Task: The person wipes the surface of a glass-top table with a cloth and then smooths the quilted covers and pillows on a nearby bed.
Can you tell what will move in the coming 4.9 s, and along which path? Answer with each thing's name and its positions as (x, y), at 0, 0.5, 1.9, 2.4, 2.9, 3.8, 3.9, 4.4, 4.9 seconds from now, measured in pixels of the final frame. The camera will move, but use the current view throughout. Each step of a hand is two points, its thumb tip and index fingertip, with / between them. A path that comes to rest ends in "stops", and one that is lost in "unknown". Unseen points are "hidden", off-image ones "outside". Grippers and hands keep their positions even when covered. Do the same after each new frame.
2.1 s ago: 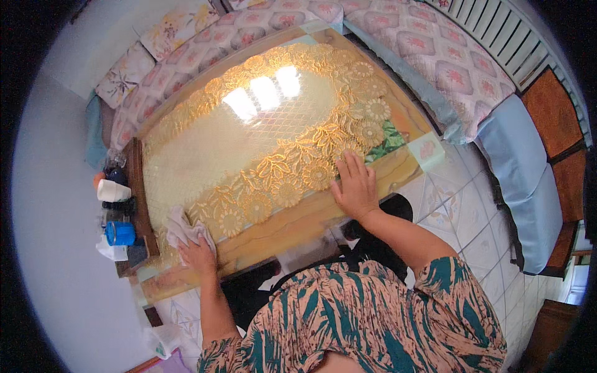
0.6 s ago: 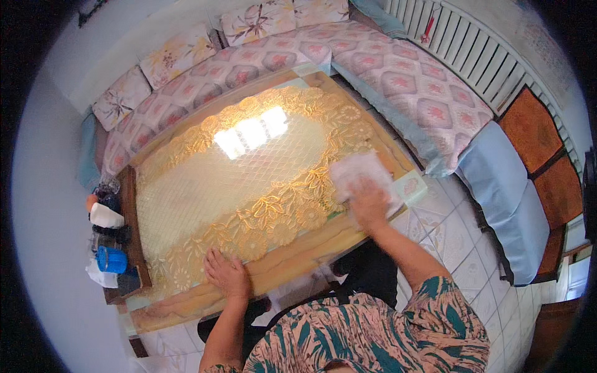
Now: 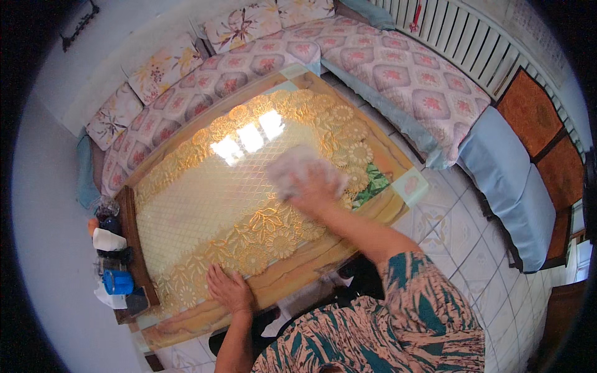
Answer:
pale pink cleaning cloth: (305, 174) (343, 194) (309, 136) (351, 191) (254, 173) (358, 184) (373, 179) (298, 196) (364, 131)
right hand: (290, 201)/(292, 176) (342, 222)/(338, 202) (307, 160)/(306, 141) (347, 227)/(346, 200) (255, 198)/(247, 177) (360, 212)/(360, 188) (373, 210)/(374, 187) (305, 226)/(294, 203) (356, 150)/(359, 132)

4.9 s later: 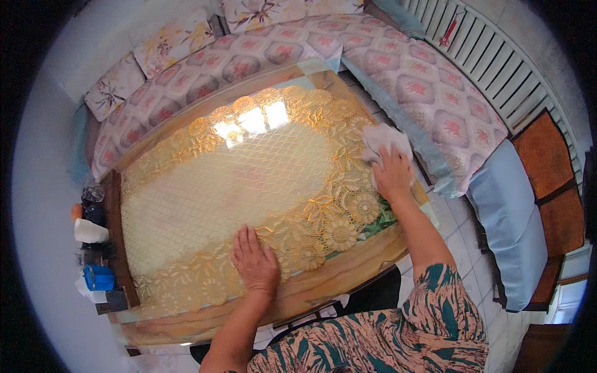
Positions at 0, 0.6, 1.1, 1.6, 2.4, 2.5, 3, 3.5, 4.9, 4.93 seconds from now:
pale pink cleaning cloth: (386, 149) (396, 221) (244, 282) (244, 270) (193, 300) (214, 297) (215, 276) (225, 261) (243, 247) (243, 247)
left hand: (267, 247)/(251, 229) (267, 244)/(254, 226) (254, 304)/(231, 288) (271, 274)/(259, 255) (229, 301)/(207, 286) (251, 301)/(228, 283) (248, 299)/(229, 277) (246, 315)/(229, 293) (314, 232)/(301, 222) (319, 237)/(306, 228)
right hand: (374, 168)/(381, 149) (378, 239)/(386, 218) (263, 289)/(255, 266) (335, 257)/(340, 234) (332, 261)/(337, 239) (332, 261)/(338, 238) (372, 234)/(378, 212) (368, 260)/(376, 234) (456, 334)/(455, 335) (464, 328)/(462, 329)

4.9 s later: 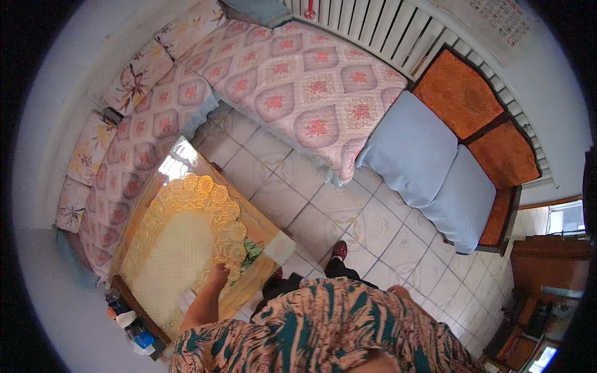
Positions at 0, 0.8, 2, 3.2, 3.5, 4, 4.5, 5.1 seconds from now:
pink floral quilted cover: (298, 89) (298, 89) (298, 89) (298, 89) (298, 89) (298, 89) (264, 68) (267, 79)
left hand: (229, 270)/(224, 265) (274, 232)/(262, 221) (280, 177)/(270, 193) (222, 126)/(212, 139) (197, 136)/(191, 147) (190, 129)/(183, 141) (192, 142)/(184, 155) (195, 116)/(189, 127)
right hand: (386, 292)/(387, 292) (414, 226)/(416, 226) (388, 163)/(388, 163) (304, 99)/(310, 103) (246, 87)/(255, 84) (283, 58)/(287, 50) (270, 47)/(274, 37) (269, 61)/(277, 51)

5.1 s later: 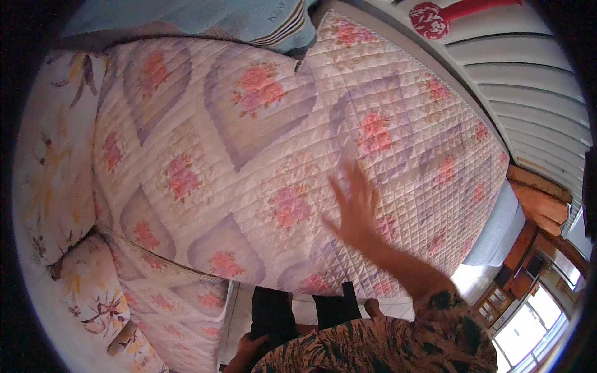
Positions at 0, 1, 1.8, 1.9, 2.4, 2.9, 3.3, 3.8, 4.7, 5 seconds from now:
pink floral quilted cover: (294, 177) (304, 178) (301, 185) (301, 184) (287, 183) (283, 185) (292, 177) (284, 177) stops
left hand: (267, 340)/(257, 335) (340, 41)/(322, 19) (328, 20)/(321, 10) (341, 31)/(338, 16) (352, 58)/(352, 34) (357, 58)/(359, 32) (337, 113)/(334, 81) (261, 86)/(261, 63) (261, 72)/(261, 60) (273, 90)/(272, 73)
right hand: (326, 213)/(332, 173) (406, 85)/(416, 66) (426, 68)/(434, 62) (424, 75)/(431, 66) (427, 96)/(443, 85) (416, 164)/(436, 145) (391, 186)/(410, 168) stops

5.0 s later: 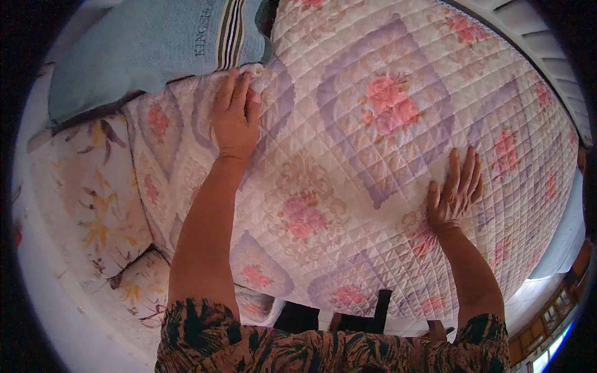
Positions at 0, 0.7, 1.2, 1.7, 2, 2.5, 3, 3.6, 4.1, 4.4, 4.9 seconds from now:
pink floral quilted cover: (326, 177) (330, 179) (383, 149) stops
left hand: (256, 93)/(247, 77) (250, 98)/(237, 74) (291, 343)/(287, 329) (303, 334)/(300, 322) unknown
right hand: (436, 179)/(457, 150) (439, 173)/(458, 145) (439, 229)/(451, 204) (412, 353)/(412, 346) (391, 348)/(393, 342) (401, 345)/(401, 336) (453, 347)/(454, 340) (465, 346)/(467, 337) (512, 325)/(512, 319) (526, 315)/(527, 306) (502, 313)/(500, 304)

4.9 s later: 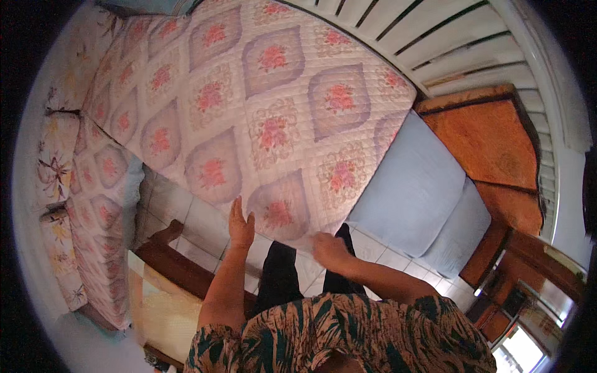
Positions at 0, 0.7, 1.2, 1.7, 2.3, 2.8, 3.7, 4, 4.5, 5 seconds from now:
pink floral quilted cover: (243, 112) (263, 120) (258, 124) (259, 124) (258, 122) (260, 125) (255, 121) (256, 114) stops
left hand: (252, 214)/(238, 198) (278, 147)/(259, 138) (277, 147)/(258, 137) (276, 147)/(257, 138) (277, 147)/(258, 138) (298, 134)/(280, 121) unknown
right hand: (313, 251)/(310, 239) (405, 96)/(405, 90) (404, 88)/(407, 83) (400, 82)/(406, 80) (400, 84)/(403, 82) (407, 87)/(412, 81) (373, 110)/(383, 89) (376, 101)/(391, 83) (342, 77)/(350, 58) (381, 100)/(394, 80)

